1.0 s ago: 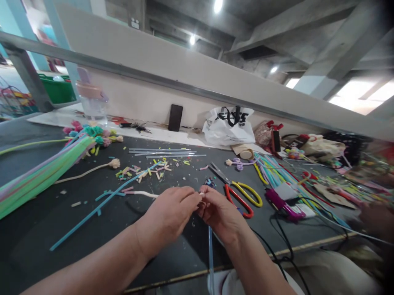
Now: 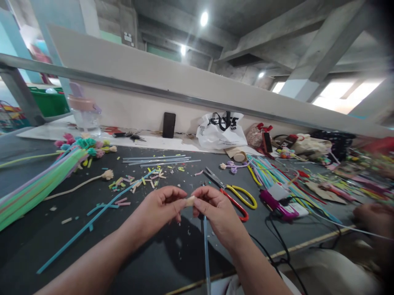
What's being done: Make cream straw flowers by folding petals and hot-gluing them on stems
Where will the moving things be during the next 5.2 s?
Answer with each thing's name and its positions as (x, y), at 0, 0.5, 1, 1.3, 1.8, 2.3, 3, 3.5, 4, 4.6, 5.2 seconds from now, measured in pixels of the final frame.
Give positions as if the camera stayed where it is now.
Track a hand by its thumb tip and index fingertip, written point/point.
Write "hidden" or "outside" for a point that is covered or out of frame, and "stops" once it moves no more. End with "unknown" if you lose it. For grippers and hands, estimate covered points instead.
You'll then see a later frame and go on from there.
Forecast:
cream straw flower with stem: (190, 201) (188, 201) (194, 202) (194, 202) (192, 207) (192, 203) (193, 207) (194, 209) (194, 210) (192, 210) (191, 209)
left hand: (189, 200)/(189, 199) (185, 209)/(190, 210) (187, 209)/(188, 208) (186, 207)/(186, 214) (186, 210)/(189, 218) (190, 206)/(189, 212) (190, 205)/(185, 215) (191, 210)/(189, 218) (194, 216)/(190, 213) (188, 215)/(187, 218) (186, 214)/(185, 220)
right hand: (193, 200)/(193, 198) (189, 200)/(191, 200) (193, 204)/(192, 198) (192, 210)/(192, 198) (193, 204)/(193, 204) (192, 206)/(189, 189) (192, 210)/(192, 206) (193, 212)/(194, 211) (194, 209)/(195, 208) (189, 210)/(192, 209) (187, 208)/(189, 209)

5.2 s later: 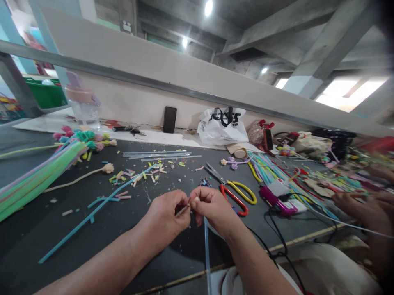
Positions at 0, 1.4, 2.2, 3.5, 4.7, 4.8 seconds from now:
cream straw flower with stem: (193, 203) (192, 207) (187, 203) (185, 191) (187, 194) (187, 194)
left hand: (188, 208)/(187, 214) (193, 205)/(192, 221) (190, 201)/(188, 217) (185, 196)/(182, 206) (186, 198)/(185, 209) (186, 199)/(184, 210)
right hand: (189, 202)/(191, 204) (192, 211)/(191, 211) (190, 205)/(188, 200) (200, 197)/(195, 191) (194, 199)/(194, 203) (194, 200)/(193, 203)

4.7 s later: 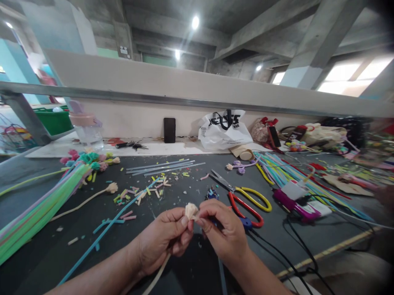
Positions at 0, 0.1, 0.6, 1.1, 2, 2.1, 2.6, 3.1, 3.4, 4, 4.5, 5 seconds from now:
right hand: (199, 217)/(199, 222) (198, 218)/(198, 222) (198, 217)/(197, 227) (202, 210)/(197, 213) (197, 216)/(196, 219) (200, 213)/(198, 216) (197, 215)/(194, 218) (197, 212)/(194, 219) (196, 212)/(193, 220) (195, 213)/(192, 216) (196, 213)/(193, 220) (199, 207)/(194, 214)

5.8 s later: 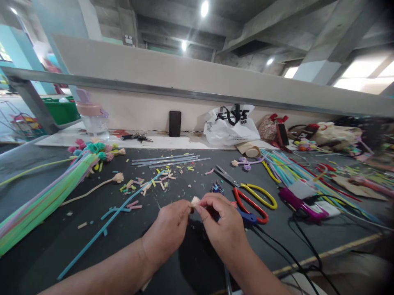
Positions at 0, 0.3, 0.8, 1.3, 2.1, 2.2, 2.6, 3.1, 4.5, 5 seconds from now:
cream straw flower with stem: (195, 202) (195, 202) (195, 203) (198, 205) (194, 206) (194, 206) (197, 214) (198, 215) (197, 211) (196, 211)
left hand: (188, 207)/(190, 221) (187, 209)/(193, 219) (189, 211)/(192, 223) (194, 210)/(194, 226) (193, 208)/(192, 222) (193, 208)/(192, 221) (197, 217)/(195, 230) (197, 217)/(195, 231) (199, 215)/(199, 228) (198, 213)/(197, 227)
right hand: (200, 205)/(200, 209) (202, 205)/(199, 213) (200, 204)/(198, 210) (208, 203)/(203, 203) (210, 217)/(199, 205) (209, 217)/(199, 209) (205, 219)/(204, 220) (206, 218)/(205, 213) (207, 217)/(203, 217) (206, 215)/(203, 218)

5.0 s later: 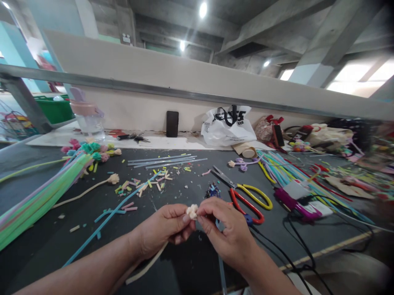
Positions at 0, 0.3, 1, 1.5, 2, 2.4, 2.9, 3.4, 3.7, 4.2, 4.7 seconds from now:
cream straw flower with stem: (192, 212) (192, 214) (190, 212) (185, 208) (190, 222) (191, 225) (188, 219) (188, 222) (189, 225) (188, 228) (190, 236)
left hand: (193, 215)/(193, 228) (193, 216)/(192, 231) (191, 215)/(187, 229) (187, 214)/(183, 225) (190, 229)/(186, 242) (190, 230)/(186, 244) (187, 227)/(184, 240) (187, 231)/(184, 242) (187, 232)/(186, 248) (187, 234)/(184, 250) (188, 239)/(183, 256)
right hand: (202, 217)/(199, 220) (201, 216)/(197, 223) (211, 214)/(200, 208) (206, 230)/(195, 212) (205, 228)/(199, 233) (207, 232)/(199, 236) (210, 223)/(204, 221) (205, 228)/(199, 232) (204, 228)/(199, 236) (205, 236)/(199, 240) (197, 231)/(195, 234)

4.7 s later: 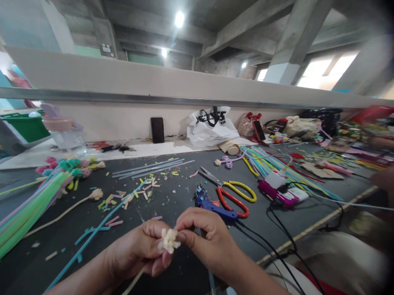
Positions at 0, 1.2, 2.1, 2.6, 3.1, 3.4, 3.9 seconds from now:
cream straw flower with stem: (170, 240) (180, 278) (182, 278) (181, 272) (176, 265) (175, 262) (172, 248)
left hand: (169, 244)/(165, 262) (182, 275)/(177, 294) (178, 287)/outside (182, 278)/(178, 292) (179, 272)/(175, 288) (176, 267)/(170, 286) (173, 251)/(172, 266)
right hand: (173, 234)/(174, 237) (178, 277)/(178, 272) (190, 270)/(187, 275) (182, 255)/(181, 260) (183, 265)/(180, 261) (183, 256)/(181, 263) (190, 244)/(178, 253)

